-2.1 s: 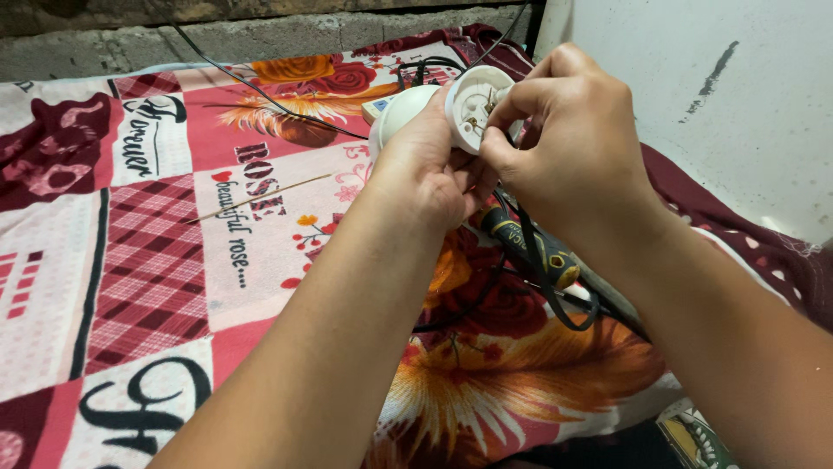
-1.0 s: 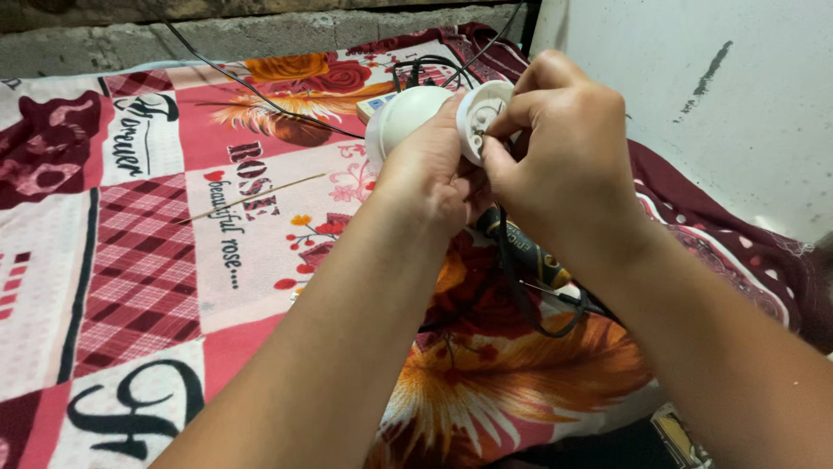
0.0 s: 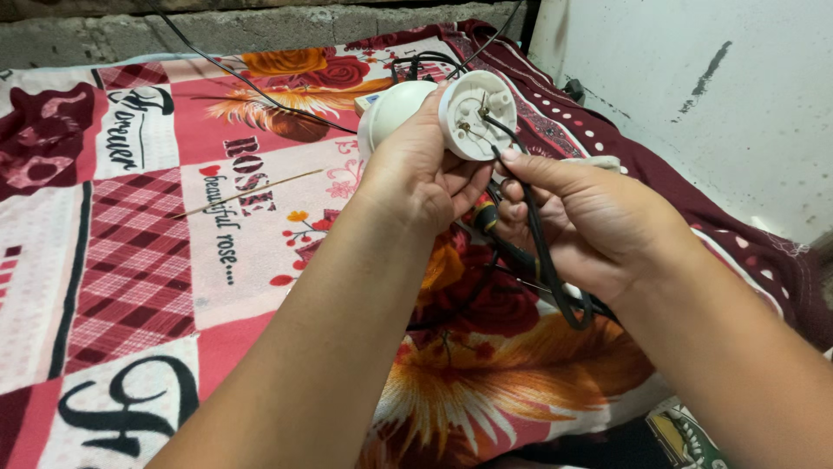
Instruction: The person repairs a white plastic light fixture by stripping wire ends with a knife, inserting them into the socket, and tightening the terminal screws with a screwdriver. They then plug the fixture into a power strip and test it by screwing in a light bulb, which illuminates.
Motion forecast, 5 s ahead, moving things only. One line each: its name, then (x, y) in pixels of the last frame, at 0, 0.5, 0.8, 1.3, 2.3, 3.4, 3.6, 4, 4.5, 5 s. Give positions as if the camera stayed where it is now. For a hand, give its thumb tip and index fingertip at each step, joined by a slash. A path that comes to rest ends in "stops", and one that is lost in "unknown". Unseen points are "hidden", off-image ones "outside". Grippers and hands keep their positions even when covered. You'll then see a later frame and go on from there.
large white bulb with socket: (432, 111) (438, 114) (435, 113) (411, 100) (355, 106) (337, 113) (345, 115) (358, 119) stops
black power cord with plug: (549, 271) (556, 266) (533, 269) (502, 249) (427, 274) (421, 272) (422, 272) (433, 277) stops
large black and yellow screwdriver: (501, 234) (501, 234) (501, 234) (501, 234) (528, 201) stops
left hand: (445, 84)/(466, 108) (453, 88)/(480, 113) (452, 84)/(487, 115) (435, 100)/(412, 97) (355, 126)/(345, 135) (381, 147)/(369, 147) (391, 149)/(383, 150) (412, 150)/(395, 153) (416, 156)/(401, 156) (405, 154)/(395, 157)
right hand: (510, 156)/(507, 173) (505, 152)/(509, 158) (492, 145)/(493, 148) (459, 142)/(460, 141) (546, 224)/(548, 191) (424, 147)/(426, 142) (411, 157)/(412, 148) (430, 159)/(432, 150) (430, 164)/(429, 149) (459, 168)/(463, 154)

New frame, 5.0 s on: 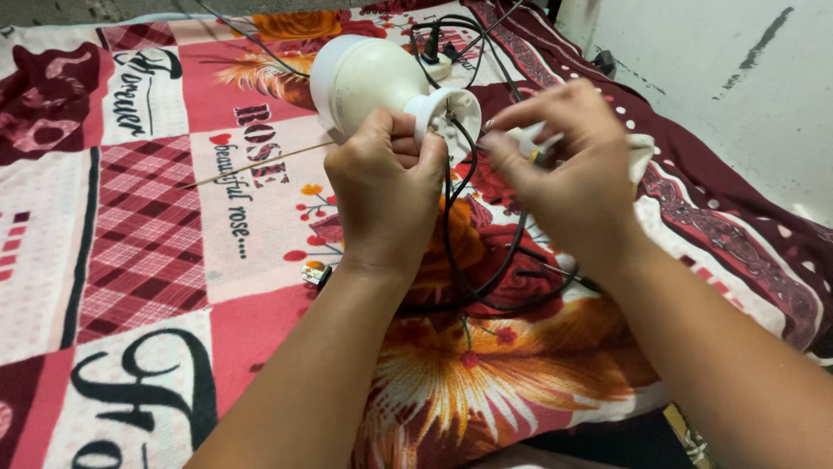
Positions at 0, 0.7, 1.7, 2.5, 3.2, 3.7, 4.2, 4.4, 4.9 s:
right hand: (492, 147)/(497, 132) (467, 144)/(469, 133) (457, 149)/(468, 140) (458, 145)/(469, 131) (461, 155)/(469, 136) (459, 152)/(468, 135) (460, 158)/(467, 136) (455, 141)/(469, 140) (460, 148)/(467, 129)

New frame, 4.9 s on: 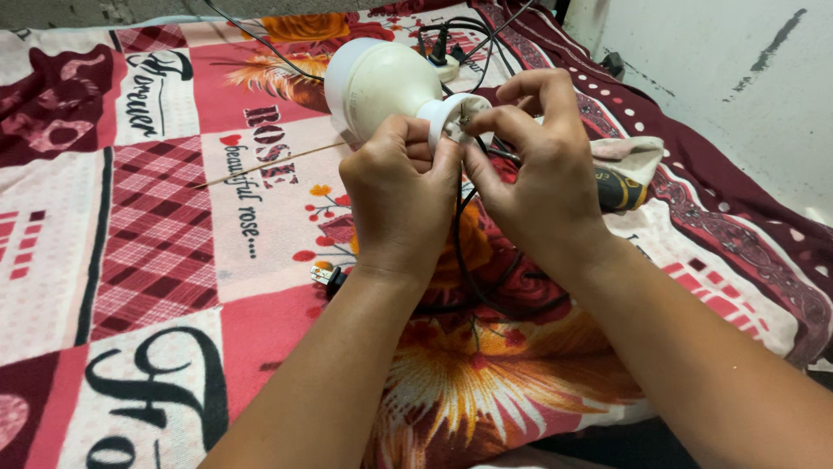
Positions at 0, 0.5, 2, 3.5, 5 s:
large white bulb with socket: (397, 94) (396, 93) (391, 92) (368, 90) (365, 87)
black power cord with plug: (463, 266) (462, 265) (458, 264) (453, 265) (443, 261)
small thin black screwdriver: hidden hidden hidden (553, 260) (454, 160)
left hand: (456, 134)/(436, 135) (453, 132)/(433, 133) (441, 141)/(427, 141) (412, 133)/(399, 134) (413, 134)/(398, 133)
right hand: (467, 148)/(474, 129) (461, 150)/(475, 143) (464, 157)/(471, 144) (551, 261)/(554, 244) (458, 162)/(453, 163)

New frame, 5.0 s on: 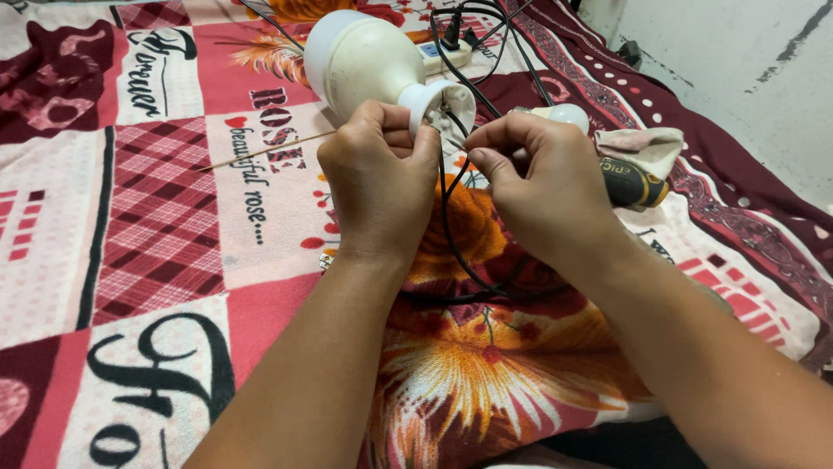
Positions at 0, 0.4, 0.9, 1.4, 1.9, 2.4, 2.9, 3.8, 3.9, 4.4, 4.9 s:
small thin black screwdriver: (471, 151) (467, 148) (465, 152) (468, 148) (477, 162) (467, 154) (474, 171) (493, 171) (492, 171) (487, 172) (486, 175)
left hand: (430, 122)/(414, 121) (431, 121)/(415, 124) (431, 124)/(415, 125) (447, 133)/(429, 133) (444, 134)/(426, 130) (445, 135)/(426, 131) (445, 135)/(424, 130) (445, 134)/(423, 131) (443, 135)/(422, 130) (445, 133)/(423, 130) (444, 140)/(427, 141)
right hand: (475, 153)/(469, 153) (469, 148)/(468, 142) (462, 150)/(476, 145) (467, 140)/(476, 173) (472, 169)/(467, 156) (467, 140)/(476, 149) (475, 178)/(478, 174) (492, 175)/(489, 165) (491, 178)/(488, 159) (487, 180)/(482, 164) (498, 171)/(492, 187)

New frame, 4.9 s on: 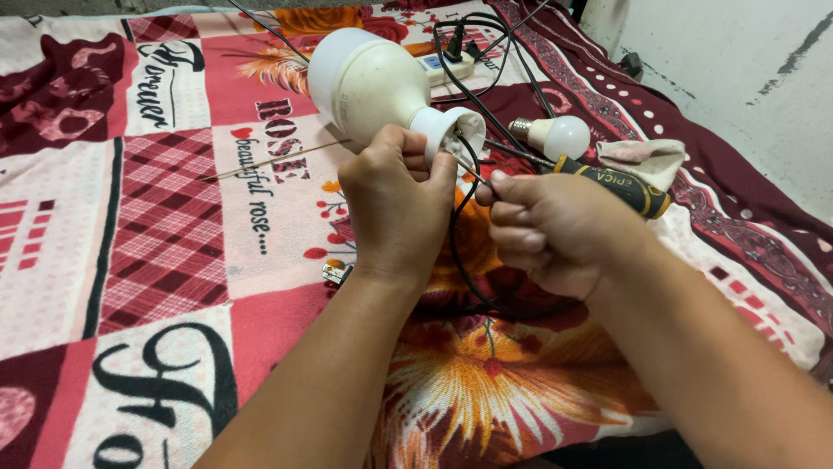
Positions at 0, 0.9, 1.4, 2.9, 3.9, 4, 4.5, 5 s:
small thin black screwdriver: (487, 184) (482, 170) (479, 189) (479, 188) (479, 187) (478, 186) (472, 203) (511, 221)
left hand: (445, 150)/(428, 151) (441, 149)/(426, 148) (451, 155)/(430, 156) (450, 155)/(430, 155) (442, 166)/(425, 163) (442, 164)/(424, 162) (441, 163)/(418, 164) (436, 166)/(401, 152)
right hand: (499, 180)/(493, 196) (501, 184)/(500, 187) (490, 194)/(489, 202) (487, 194)/(496, 197) (477, 183)/(484, 205) (474, 185)/(478, 220) (463, 204)/(471, 210) (502, 215)/(510, 221)

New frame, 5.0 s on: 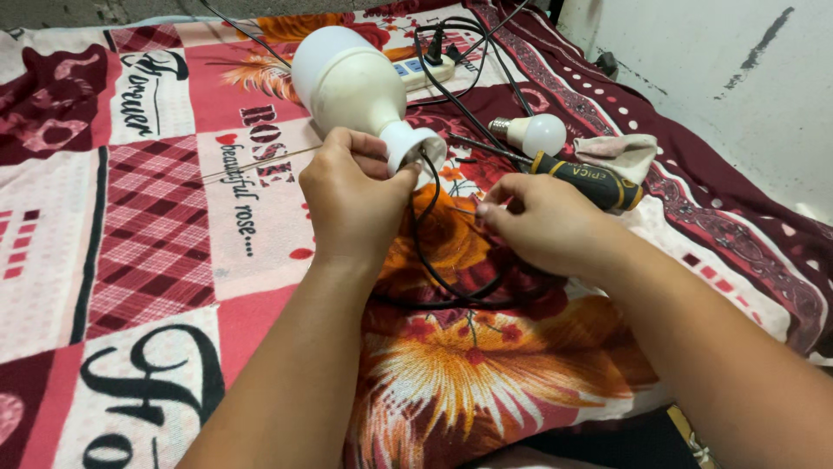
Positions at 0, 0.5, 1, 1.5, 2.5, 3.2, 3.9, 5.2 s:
large white bulb with socket: (362, 96) (354, 89) (352, 84) (354, 85) (355, 90) (355, 91) (354, 101) (238, 66)
black power cord with plug: (429, 267) (439, 264) (438, 263) (435, 263) (431, 263) (431, 265) (420, 274) (399, 251)
large black and yellow screwdriver: (573, 176) (549, 162) (531, 215) (530, 225) (522, 229) (521, 232) (502, 253) (631, 142)
small thin black screwdriver: (484, 216) (485, 237) stops
left hand: (413, 166)/(379, 154) (411, 153)/(386, 139) (407, 142)/(386, 121) (405, 146)/(386, 127) (400, 148)/(385, 137) (398, 150)/(383, 139) (396, 125)/(397, 143) (323, 114)/(280, 125)
right hand: (479, 212)/(487, 218) (535, 172)/(572, 155) (516, 227)/(541, 253) (522, 242)/(539, 256) (512, 242)/(530, 252) (510, 244)/(530, 251) (488, 261)/(496, 279) (613, 177)/(640, 160)

